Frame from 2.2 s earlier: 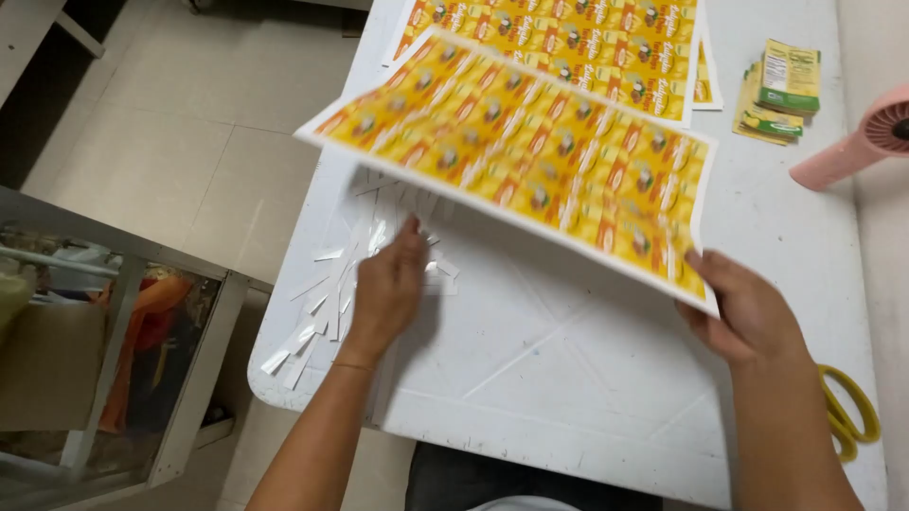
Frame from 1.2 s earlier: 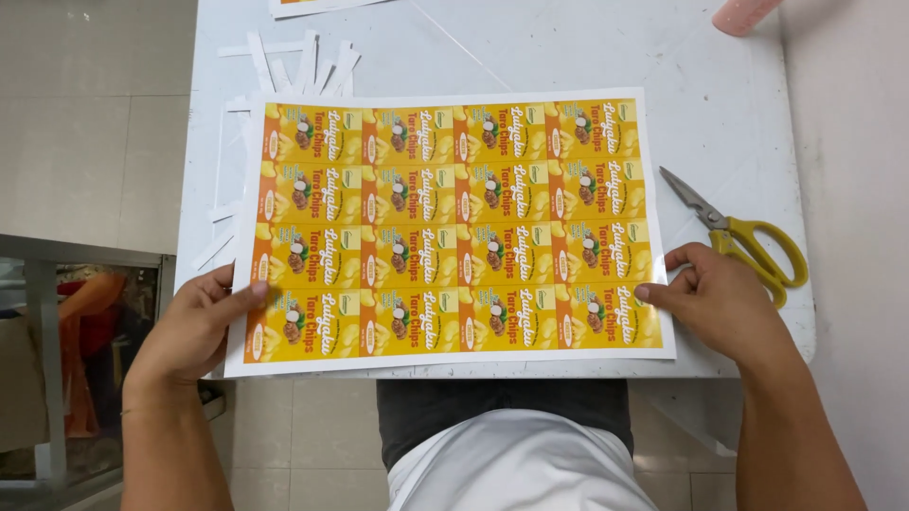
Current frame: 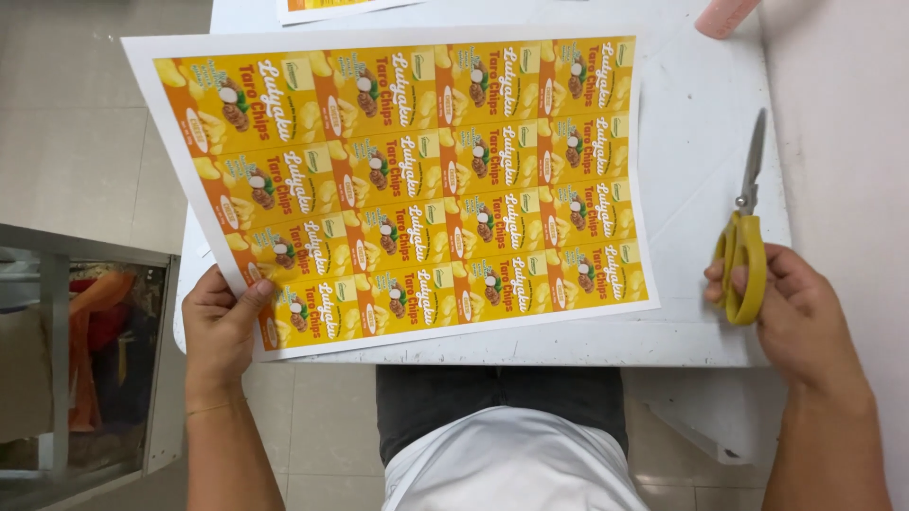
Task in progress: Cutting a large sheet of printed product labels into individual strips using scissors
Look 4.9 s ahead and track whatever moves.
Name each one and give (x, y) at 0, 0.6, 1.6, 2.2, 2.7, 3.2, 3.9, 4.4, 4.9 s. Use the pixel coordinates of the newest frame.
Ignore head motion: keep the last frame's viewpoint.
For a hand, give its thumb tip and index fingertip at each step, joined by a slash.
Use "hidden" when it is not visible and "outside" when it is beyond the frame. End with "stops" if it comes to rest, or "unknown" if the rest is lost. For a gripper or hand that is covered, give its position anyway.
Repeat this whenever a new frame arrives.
large yellow printed label sheet: (433, 196) (441, 251) (463, 218) (466, 262) (458, 260) (454, 268) (458, 272) (455, 267) (453, 279)
yellow-handled scissors: (746, 227) (695, 275) (716, 282) outside outside outside (657, 507) (655, 475) (628, 441)
left hand: (269, 284)/(261, 263) (287, 357)/(277, 328) (307, 280)/(285, 255) (301, 331)/(268, 284) (280, 325)/(251, 269) (278, 332)/(247, 277) (283, 329)/(253, 276) (287, 326)/(258, 277) (285, 330)/(260, 283)
right hand: (735, 267)/(728, 257) (643, 291)/(669, 279) (670, 269)/(699, 259) outside outside/(589, 503) (627, 506)/(587, 457) (629, 498)/(581, 448) (628, 491)/(574, 442) (618, 488)/(573, 447)

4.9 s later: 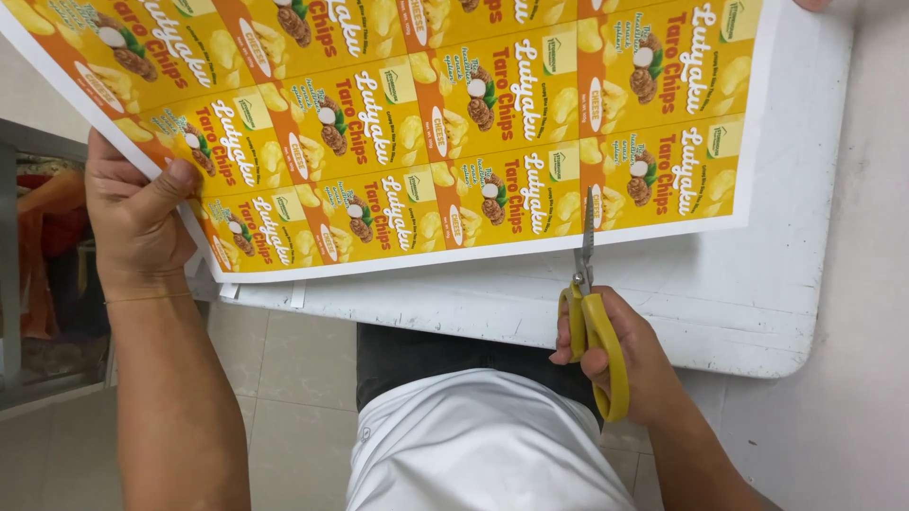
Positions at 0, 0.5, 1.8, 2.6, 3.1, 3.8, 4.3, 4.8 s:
large yellow printed label sheet: (419, 106) (424, 102) (411, 76) (401, 64) (408, 66) stops
yellow-handled scissors: (588, 298) (594, 294) (588, 293) (586, 296) (597, 274) (593, 277) (591, 280) (598, 274)
left hand: (184, 165)/(143, 101) (184, 159)/(143, 99) (163, 157)/(117, 88) (153, 157)/(98, 84) (165, 172)/(117, 102) (163, 175)/(115, 106) (154, 175)/(106, 105) (164, 180)/(119, 113)
right hand: (600, 361)/(561, 315) (599, 360)/(569, 312) (560, 345)/(570, 314) (576, 359)/(567, 317) (591, 336)/(574, 301) (584, 337)/(572, 304) (573, 340)/(568, 304) (595, 337)/(573, 302)

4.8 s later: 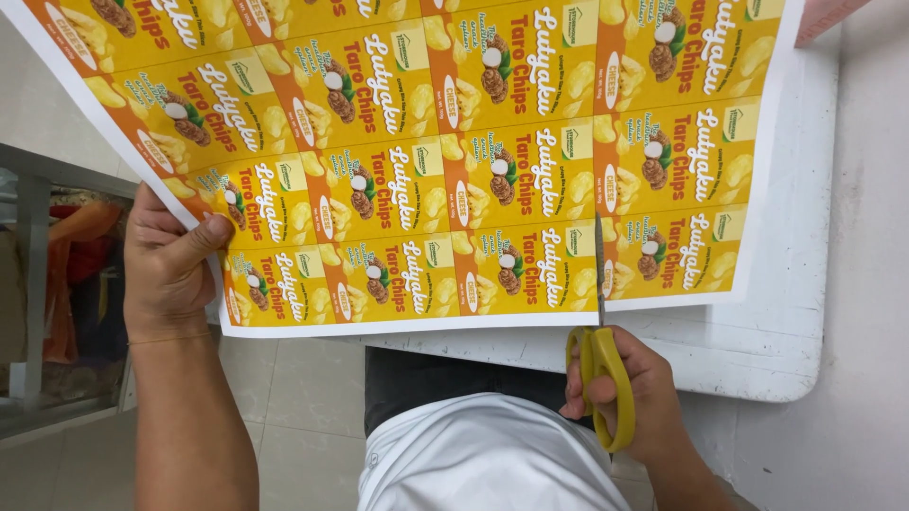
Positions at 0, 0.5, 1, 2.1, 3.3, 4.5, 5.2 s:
large yellow printed label sheet: (440, 142) (443, 142) (436, 131) (430, 129) (427, 136) (444, 175) (441, 173)
left hand: (223, 221)/(196, 165) (222, 222)/(194, 165) (214, 217)/(187, 159) (207, 208)/(186, 150) (195, 226)/(168, 148) (218, 253)/(200, 188) (218, 251)/(199, 185)
right hand: (599, 389)/(577, 358) (586, 382)/(576, 358) (588, 363)/(569, 350) (597, 356)/(570, 353) (596, 376)/(563, 339) (579, 378)/(581, 324) (571, 375)/(572, 321)

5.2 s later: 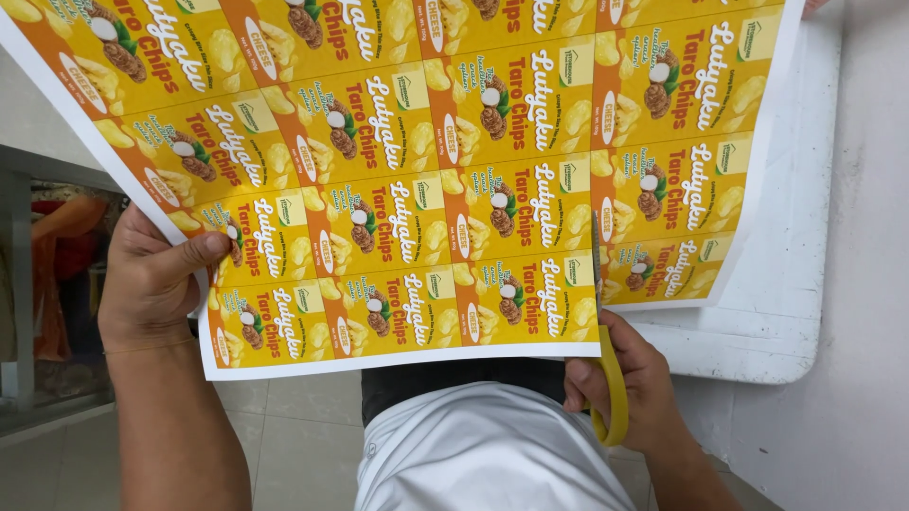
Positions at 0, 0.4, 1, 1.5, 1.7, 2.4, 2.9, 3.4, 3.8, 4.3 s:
large yellow printed label sheet: (440, 170) (439, 169) (444, 182) (443, 175) (441, 175) (436, 195) (440, 188) (438, 187) (435, 208) (443, 206)
yellow-handled scissors: (604, 329) (602, 328) (606, 318) (602, 310) (600, 310) (599, 300) (604, 295) (602, 293) (599, 278) (608, 272)
left hand: (223, 240)/(208, 178) (221, 240)/(207, 180) (234, 253)/(218, 189) (229, 247)/(215, 184) (227, 248)/(214, 187) (224, 271)/(206, 203) (224, 265)/(206, 197) (222, 265)/(202, 196) (223, 281)/(207, 217) (227, 282)/(211, 214)
right hand: (570, 366)/(570, 314) (565, 364)/(566, 318) (577, 361)/(573, 306) (580, 357)/(574, 291) (575, 356)/(574, 290) (564, 353)/(562, 284) (559, 339)/(565, 274) (559, 340)/(566, 272) (565, 316)/(562, 257) (559, 308)/(564, 249)

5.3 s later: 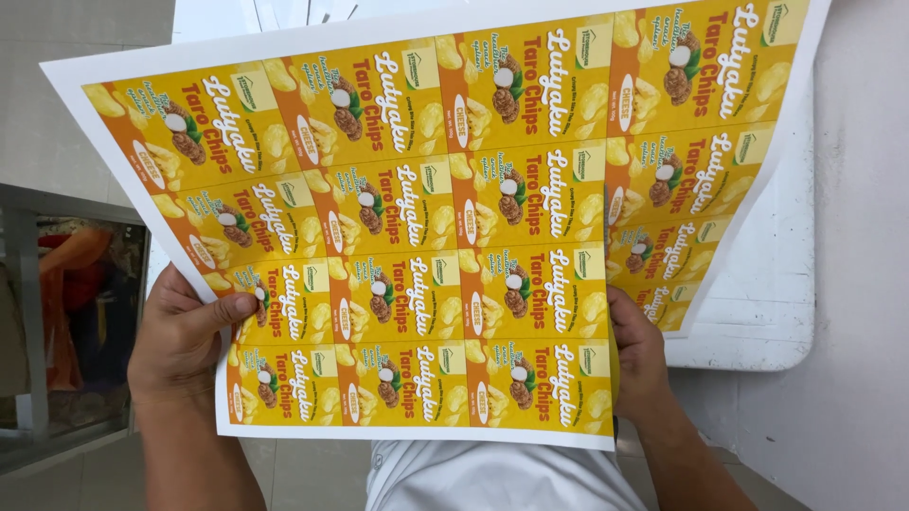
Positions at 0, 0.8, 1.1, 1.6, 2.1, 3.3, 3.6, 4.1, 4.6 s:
large yellow printed label sheet: (454, 244) (461, 268) (460, 266) (458, 266) (460, 277) (460, 286) (459, 286) (461, 285) (455, 291)
yellow-handled scissors: (611, 312) (619, 296) (618, 295) (616, 293) (618, 275) (620, 261) (620, 259) (622, 258) (620, 241)
left hand: (252, 302)/(242, 240) (261, 323)/(256, 264) (260, 320)/(252, 261) (258, 320)/(252, 258) (257, 327)/(253, 266) (262, 334)/(255, 273) (257, 333)/(249, 275) (262, 333)/(254, 273) (256, 341)/(249, 282)
right hand: (564, 344)/(572, 291) (575, 330)/(579, 280) (570, 333)/(578, 278) (566, 330)/(574, 277) (571, 303)/(579, 248) (568, 294)/(579, 239) (564, 296)/(578, 233) (566, 297)/(580, 234) (570, 267)/(578, 219)

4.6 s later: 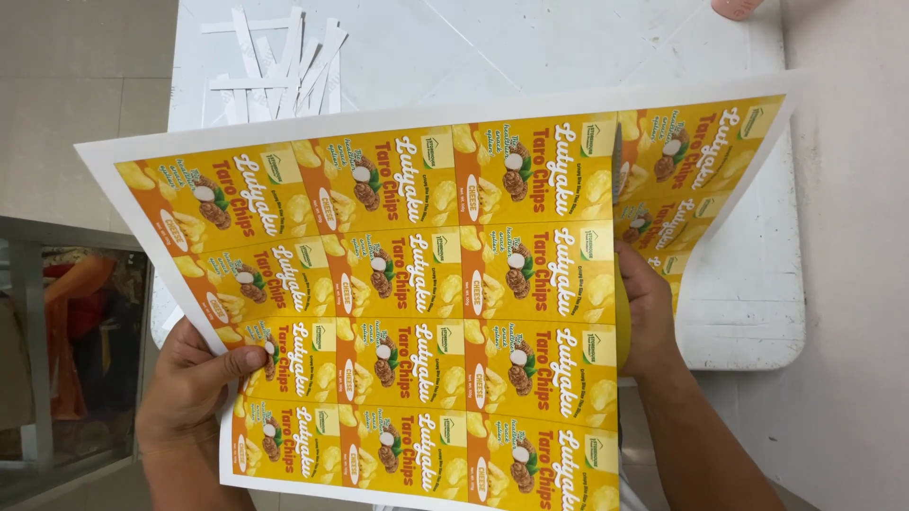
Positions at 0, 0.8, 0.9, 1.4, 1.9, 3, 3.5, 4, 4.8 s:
large yellow printed label sheet: (457, 312) (450, 310) (449, 319) (426, 310) (408, 279) (452, 310) (444, 340) stops
yellow-handled scissors: (619, 267) (614, 265) (616, 252) (614, 233) (702, 255) outside outside outside outside
left hand: (262, 356)/(258, 298) (263, 358)/(255, 294) (264, 364)/(256, 302) (259, 356)/(252, 295) (283, 324)/(280, 276) (297, 304)/(303, 256) (295, 325)/(299, 279) (300, 324)/(302, 277) (303, 326)/(305, 280)
right hand: (570, 291)/(578, 244) (565, 292)/(573, 234) (571, 278)/(571, 233) (560, 271)/(575, 212) (690, 261)/(654, 255) outside outside outside outside

